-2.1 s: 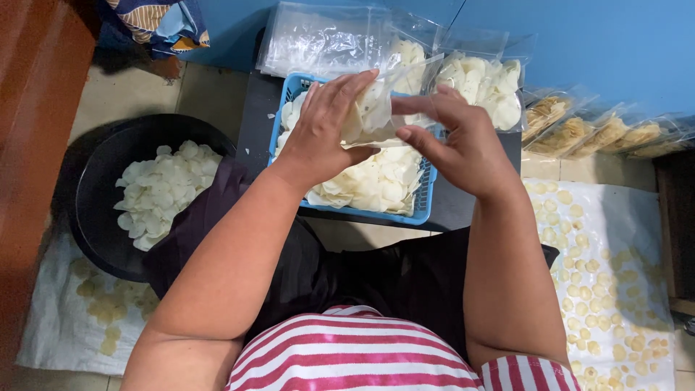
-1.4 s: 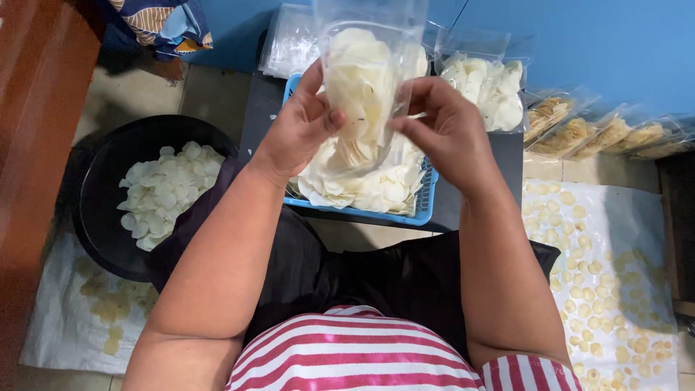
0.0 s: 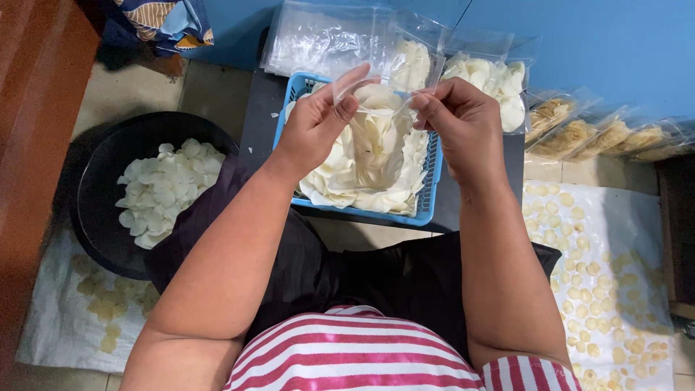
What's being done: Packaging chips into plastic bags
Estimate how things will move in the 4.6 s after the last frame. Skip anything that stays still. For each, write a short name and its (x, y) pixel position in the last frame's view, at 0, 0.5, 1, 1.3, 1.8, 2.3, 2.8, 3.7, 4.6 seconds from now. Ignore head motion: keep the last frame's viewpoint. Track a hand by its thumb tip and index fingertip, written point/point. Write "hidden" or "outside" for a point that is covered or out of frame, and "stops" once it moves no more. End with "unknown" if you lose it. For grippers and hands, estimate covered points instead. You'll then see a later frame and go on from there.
clear plastic bag of chips: (377, 133) (369, 103) (357, 78) (357, 79) (362, 78) (318, 68) (361, 82) (380, 99) (373, 102)
left hand: (358, 104)/(367, 69) (375, 131)/(367, 92) (379, 144)/(346, 57) (382, 145)/(345, 56) (371, 127)/(339, 57) (357, 124)/(326, 69) (366, 133)/(336, 55) (381, 136)/(365, 68) (373, 136)/(363, 67)
right hand: (419, 97)/(421, 101) (452, 79)/(432, 65) (409, 124)/(383, 87) (409, 128)/(391, 94) (442, 83)/(421, 75) (385, 157)/(373, 138) (432, 98)/(436, 82) (441, 89)/(436, 82) (407, 135)/(414, 95)

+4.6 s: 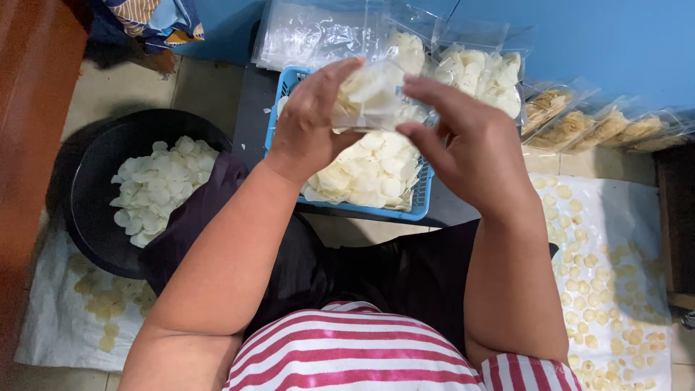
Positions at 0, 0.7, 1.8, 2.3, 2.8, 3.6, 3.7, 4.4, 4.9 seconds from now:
clear plastic bag of chips: (369, 98) (326, 59) (367, 152) (362, 153) (362, 153) (362, 149) (362, 149) (371, 148) (367, 134)
white oval chip: hidden hidden (442, 94) (402, 148) (397, 147) hidden hidden hidden hidden
left hand: (370, 133)/(358, 62) (351, 103)/(308, 39) (359, 162)/(362, 121) (361, 176)/(361, 119) (362, 177)/(355, 116) (369, 174)/(365, 115) (369, 179)/(368, 122) (374, 183)/(373, 123) (367, 169)/(365, 109)
right hand: (404, 131)/(410, 90) (405, 151)/(388, 131) (463, 97)/(473, 84) (437, 131)/(426, 129) (439, 143)/(424, 131) (424, 153)/(416, 136) (424, 165)/(411, 142) (423, 178)/(404, 157) (423, 161)/(402, 129)

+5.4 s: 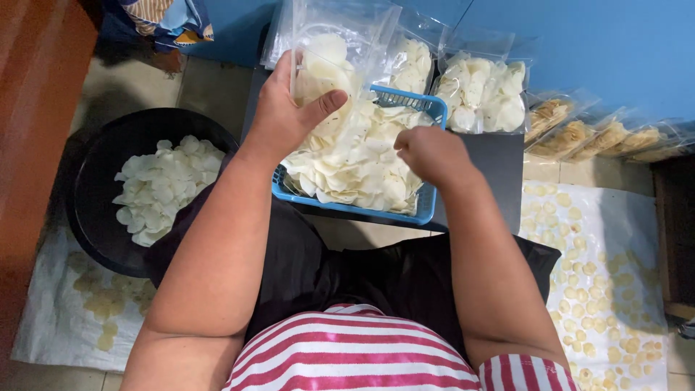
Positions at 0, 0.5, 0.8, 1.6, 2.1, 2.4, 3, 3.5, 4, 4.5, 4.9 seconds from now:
clear plastic bag of chips: (331, 81) (335, 81) (340, 96) (349, 172) (349, 173) (348, 174) (346, 172) (346, 170) (344, 167) (350, 165) (334, 138)
thin white chip: hidden hidden (412, 127) (406, 170) (385, 177) hidden hidden hidden hidden hidden hidden
left hand: (344, 98)/(317, 61) (341, 102)/(319, 61) (346, 115)/(336, 77) (357, 180)/(354, 150) (356, 186)/(353, 160) (356, 186)/(353, 161) (356, 183)/(353, 155) (356, 180)/(353, 153) (358, 178)/(356, 149) (361, 183)/(359, 138) (354, 152)/(335, 101)
right hand: (404, 155)/(402, 151) (400, 158)/(404, 157) (424, 134)/(416, 130) (436, 157)/(416, 159) (418, 171)/(397, 170) (422, 156)/(406, 162) (410, 187)/(399, 164) (412, 178)/(406, 171) (403, 179)/(391, 164) (398, 186)/(391, 176) (449, 97)/(443, 91)

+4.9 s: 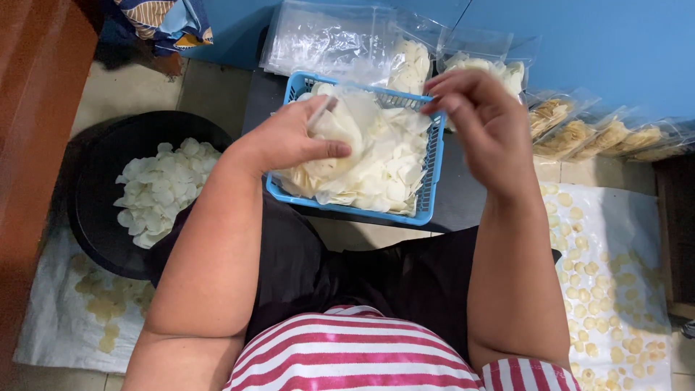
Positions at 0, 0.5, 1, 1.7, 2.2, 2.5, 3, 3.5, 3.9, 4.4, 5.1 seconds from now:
clear plastic bag of chips: (331, 141) (323, 88) (331, 109) (341, 162) (346, 167) (344, 165) (348, 162) (333, 131) (334, 126) (351, 121) (376, 128)
thin white chip: hidden hidden (409, 121) (397, 149) (388, 162) hidden hidden hidden hidden hidden hidden
thin white chip: hidden hidden hidden hidden hidden hidden hidden hidden hidden (448, 74) (409, 96)
left hand: (351, 155)/(332, 105) (334, 99)/(309, 68) (339, 116)/(315, 78) (352, 169)/(341, 124) (354, 179)/(349, 146) (355, 178)/(347, 148) (354, 180)/(351, 137) (354, 135)/(337, 93) (352, 132)/(337, 89) (360, 146)/(344, 86) (383, 169)/(362, 103)
right hand: (444, 99)/(437, 94) (399, 167)/(382, 166) (420, 120)/(420, 114) (426, 136)/(422, 130) (436, 153)/(408, 150) (410, 166)/(399, 154) (398, 181)/(391, 172) (413, 139)/(409, 132) (393, 169)/(389, 162) (463, 77)/(464, 66) (428, 111)/(418, 88)

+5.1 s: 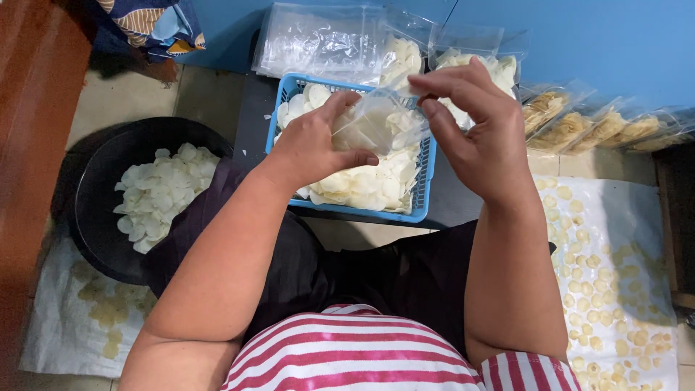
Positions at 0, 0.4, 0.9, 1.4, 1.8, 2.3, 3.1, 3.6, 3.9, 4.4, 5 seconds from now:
clear plastic bag of chips: (371, 125) (374, 127) (372, 129) (371, 128) (367, 125) (367, 123) (321, 79) (328, 90) (345, 127) (368, 143) (370, 148)
thin white chip: (402, 91) (399, 109) hidden hidden hidden hidden hidden hidden hidden hidden hidden
white chip with dark specks: hidden hidden hidden hidden hidden hidden (411, 122) (414, 117) (468, 64) (420, 96) (396, 117)
left hand: (379, 166)/(357, 101) (383, 168)/(360, 102) (382, 171)/(364, 107) (381, 171)/(364, 106) (383, 167)/(365, 100) (382, 162)/(364, 100) (339, 97)/(304, 59) (331, 99)/(314, 70) (350, 135)/(337, 94) (375, 169)/(364, 120) (383, 178)/(365, 124)
right hand: (421, 106)/(410, 83) (429, 107)/(418, 89) (406, 121)/(394, 130) (411, 121)/(395, 129) (394, 142)/(387, 114) (393, 143)/(384, 112) (420, 152)/(426, 148) (424, 118)/(421, 116) (469, 77)/(478, 41) (428, 106)/(441, 77) (419, 119)/(422, 101)

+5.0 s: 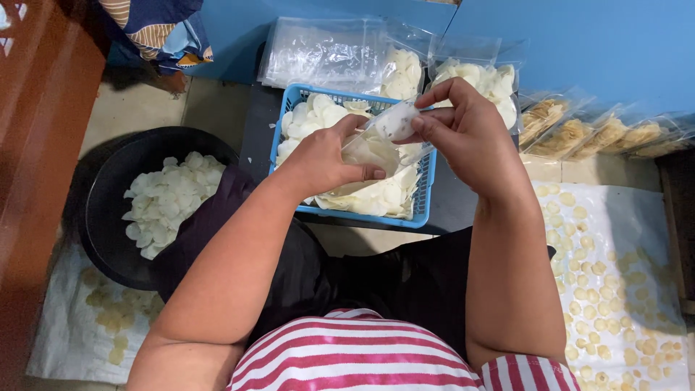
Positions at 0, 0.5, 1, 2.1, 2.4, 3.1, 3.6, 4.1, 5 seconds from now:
clear plastic bag of chips: (371, 152) (375, 155) (377, 154) (370, 156) (368, 154) (369, 156) (369, 155) (370, 149) (344, 102)
white chip with dark specks: (396, 122) (385, 132) (382, 142) (369, 153) (369, 148) (365, 153) hidden hidden hidden
left hand: (384, 182)/(367, 129) (385, 187)/(369, 129) (391, 184)/(372, 131) (392, 182)/(377, 127) (392, 169)/(378, 123) (391, 179)/(383, 129) (385, 177)/(377, 125) (383, 173)/(375, 123) (349, 115)/(329, 72)
right hand: (419, 124)/(421, 106) (404, 133)/(412, 120) (412, 131)/(405, 139) (391, 155)/(379, 148) (393, 149)/(381, 139) (388, 156)/(385, 148) (393, 153)/(387, 144) (397, 145)/(391, 140) (470, 83)/(460, 85)

